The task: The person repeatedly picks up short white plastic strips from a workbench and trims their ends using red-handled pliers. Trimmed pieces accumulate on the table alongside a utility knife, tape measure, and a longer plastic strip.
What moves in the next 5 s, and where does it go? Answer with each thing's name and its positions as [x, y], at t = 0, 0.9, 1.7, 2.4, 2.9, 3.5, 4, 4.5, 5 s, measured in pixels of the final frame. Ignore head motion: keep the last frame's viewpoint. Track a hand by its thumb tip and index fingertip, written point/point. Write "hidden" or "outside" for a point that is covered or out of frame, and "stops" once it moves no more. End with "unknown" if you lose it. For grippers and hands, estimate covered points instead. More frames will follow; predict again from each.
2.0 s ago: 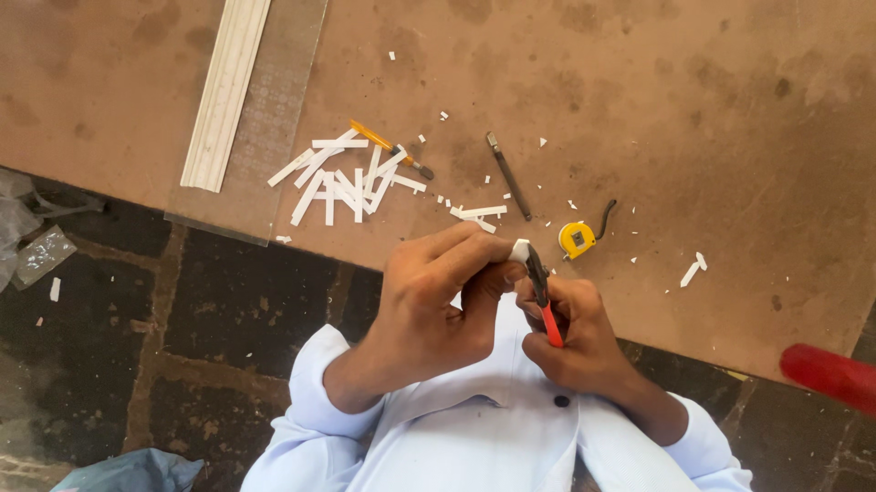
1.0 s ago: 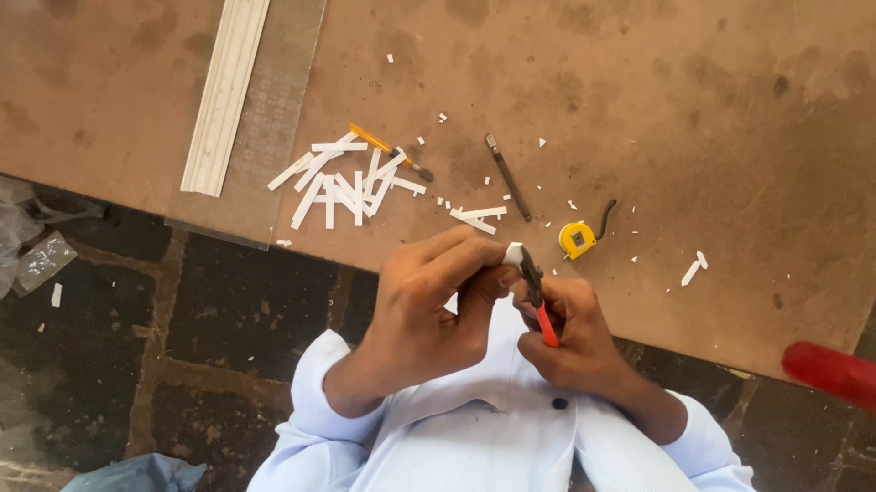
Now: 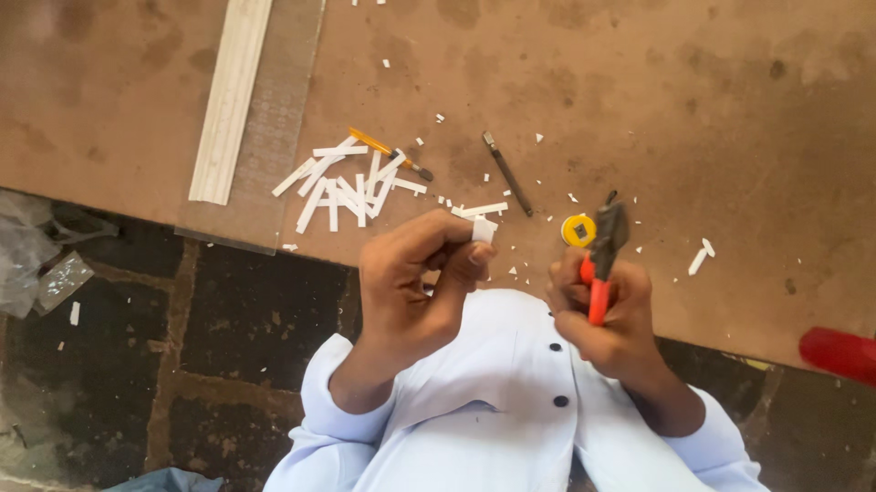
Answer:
red-handled pliers: [602, 260] [849, 314] outside outside [783, 336] [756, 338] [739, 331] [738, 335] [730, 337]
small pointed white plastic piece: [483, 230] [693, 280] [816, 323] [807, 326] [854, 331] [870, 327] [834, 314] [844, 320] [836, 329]
left hand: [483, 243]/[480, 252] [673, 286]/[678, 283] [786, 338]/[774, 323] [788, 337]/[776, 330] [821, 340]/[808, 336] [835, 335]/[828, 336] [792, 318]/[798, 321] [806, 325]/[808, 328] [800, 337]/[802, 338]
right hand: [567, 320]/[592, 308] [728, 303]/[769, 299] [805, 318]/[868, 310] [823, 331]/[861, 313] [745, 379]/[756, 353] [730, 377]/[728, 325] [725, 371]/[733, 346] [728, 371]/[729, 352] [714, 372]/[721, 356]

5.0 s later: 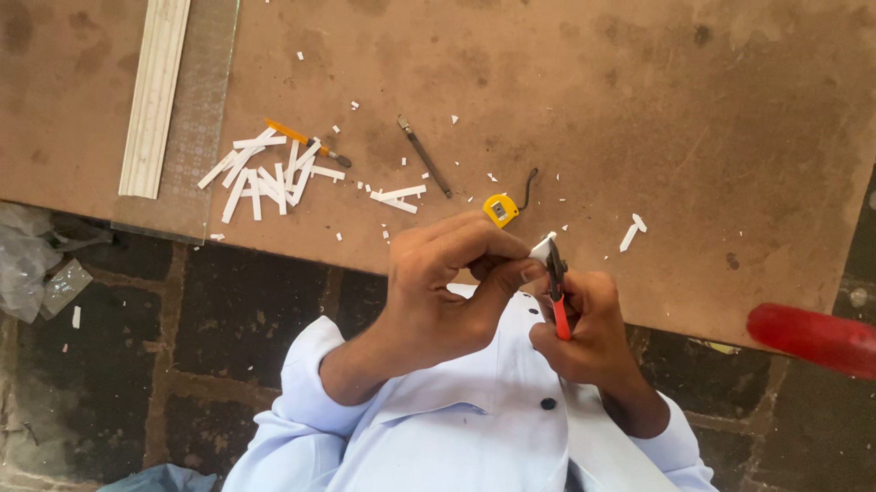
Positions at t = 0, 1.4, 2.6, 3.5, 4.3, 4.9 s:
red-handled pliers: [557, 290] [635, 296] [673, 381] [682, 370] [240, 210] [365, 234]
small pointed white plastic piece: [542, 249] [531, 200] [620, 199] [612, 197] stops
left hand: [532, 264]/[522, 263] [559, 193]/[557, 171] [687, 200]/[683, 198] [580, 182]/[572, 167] [113, 178]/[118, 173] [209, 176]/[198, 163]
right hand: [544, 327]/[546, 309] [598, 329]/[605, 308] [632, 375]/[620, 351] [645, 335]/[628, 331] [224, 251]/[234, 245] [350, 253]/[351, 252]

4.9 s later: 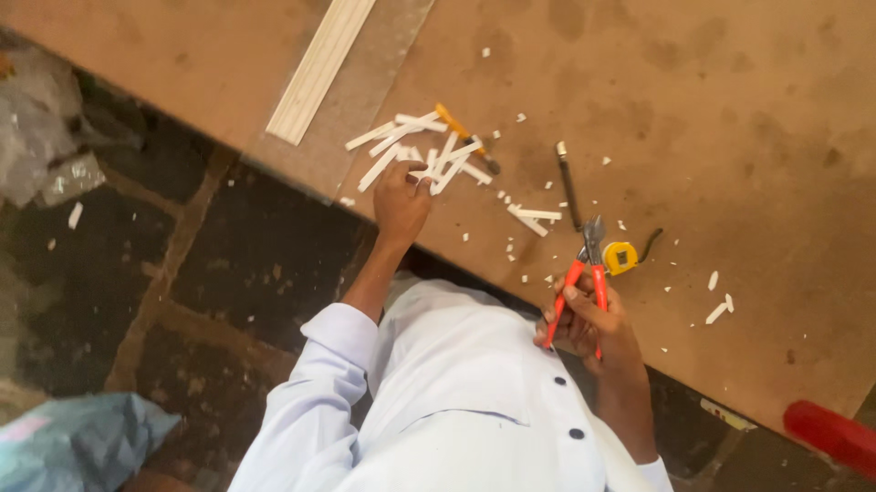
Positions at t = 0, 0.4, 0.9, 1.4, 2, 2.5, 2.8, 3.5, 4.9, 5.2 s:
red-handled pliers: [586, 273] [599, 287] [645, 324] [623, 310] [677, 299] [705, 318] [702, 309] [686, 304] [644, 312] [640, 314]
short white plastic strip: hidden hidden [498, 173] [521, 186] [606, 228] [655, 280] [701, 283] [693, 254] [705, 290] [713, 295]
left hand: [435, 168]/[428, 153] [505, 156]/[485, 108] [509, 164]/[504, 155] [531, 173]/[532, 164] [614, 222]/[615, 217] [656, 280]/[654, 275] [698, 297]/[684, 295] [652, 256]/[709, 228] [665, 278]/[671, 270] [668, 280]/[683, 276]
right hand: [570, 288]/[556, 283] [591, 309]/[577, 304] [631, 339]/[615, 332] [609, 325]/[594, 318] [641, 319]/[631, 306] [675, 308]/[668, 308] [665, 286]/[682, 289] [659, 286]/[682, 285] [623, 300]/[658, 281] [618, 304]/[654, 284]

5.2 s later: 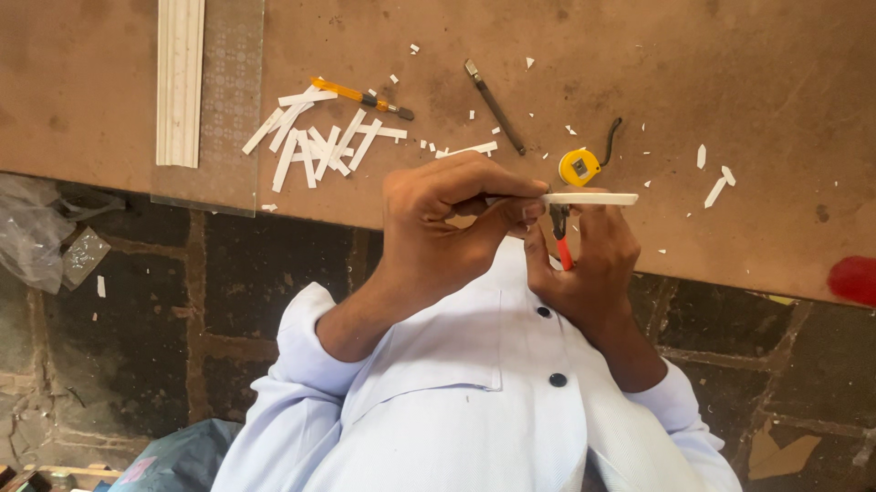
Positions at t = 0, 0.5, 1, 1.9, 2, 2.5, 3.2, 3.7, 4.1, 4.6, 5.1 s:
red-handled pliers: [560, 234] [562, 236] [561, 234] [555, 244] [555, 244] [557, 247] [558, 252] [562, 252] [558, 254] [559, 269] [558, 272]
short white plastic strip: [580, 200] [584, 198] [578, 186] [569, 206] [570, 203] [555, 182] [563, 195] [538, 187] [527, 188] [516, 215] [522, 239]
left hand: [528, 197]/[537, 188] [520, 202]/[535, 197] [512, 204]/[528, 197] [514, 207]/[520, 205] [512, 208]/[521, 207] [504, 219]/[520, 205] [504, 214]/[514, 213] [504, 227]/[522, 215] [494, 222]/[517, 209] [516, 248]/[509, 248] [500, 243]/[510, 246]
right hand: [535, 229]/[564, 195] [536, 228]/[557, 209] [545, 228]/[556, 224] [523, 249]/[539, 232] [525, 249]/[539, 229] [539, 249]/[548, 238] [525, 264]/[528, 229] [544, 265]/[548, 251] [534, 277]/[546, 271] [529, 282]/[538, 268] [538, 296]/[561, 293]

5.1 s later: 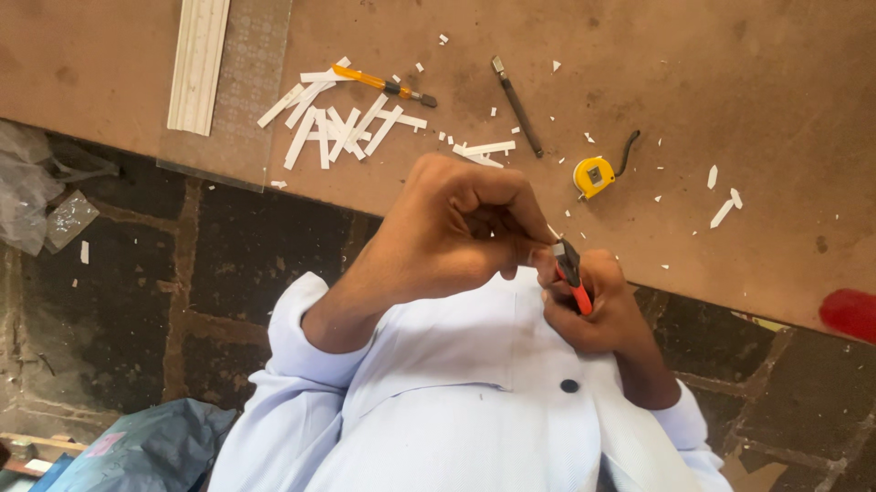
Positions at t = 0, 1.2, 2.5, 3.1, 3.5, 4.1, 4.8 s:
red-handled pliers: [572, 276] [599, 210] [616, 192] [585, 204] [571, 221] [554, 249] [545, 264]
short white plastic strip: [553, 235] [573, 190] [513, 126] [551, 165] [555, 194] [535, 230] [530, 244]
left hand: [529, 237]/[541, 241] [554, 200]/[538, 196] [508, 139]/[510, 139] [539, 179]/[538, 176] [541, 208]/[537, 204] [526, 243]/[518, 229] [527, 253]/[513, 243]
right hand: [549, 298]/[574, 297] [617, 213]/[635, 214] [590, 210]/[583, 201] [559, 207]/[595, 180] [549, 221]/[580, 193] [528, 246]/[573, 203] [539, 259]/[572, 233]

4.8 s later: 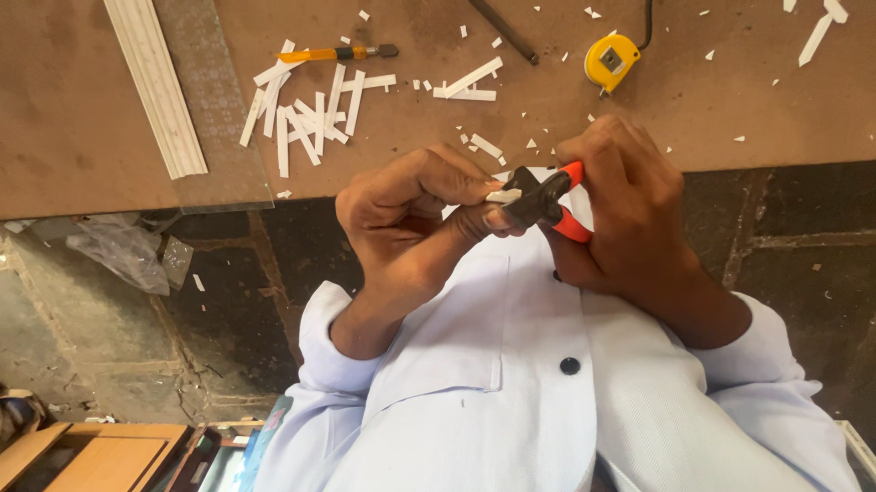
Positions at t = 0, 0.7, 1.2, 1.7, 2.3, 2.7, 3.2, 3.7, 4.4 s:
red-handled pliers: [547, 202] [552, 223] [567, 240] [820, 162] [614, 226] [585, 241] [587, 241] [575, 243] [580, 244]
short white plastic strip: [504, 197] [498, 211] [519, 211] [455, 185] [471, 193] [491, 225] [494, 225] [507, 232] [503, 234]
left hand: [503, 209]/[483, 202] [500, 222]/[488, 215] [513, 227]/[499, 218] [433, 191]/[433, 187] [444, 192]/[448, 174] [444, 218]/[460, 201] [449, 212]/[462, 196] [463, 219]/[477, 205] [461, 222]/[476, 207]
right hand: [540, 197]/[568, 155] [571, 219]/[581, 206] [550, 264]/[554, 261] [748, 168]/[752, 146] [643, 235]/[618, 185] [631, 242]/[591, 175] [640, 237]/[608, 174] [625, 248]/[602, 187] [631, 251]/[604, 192]

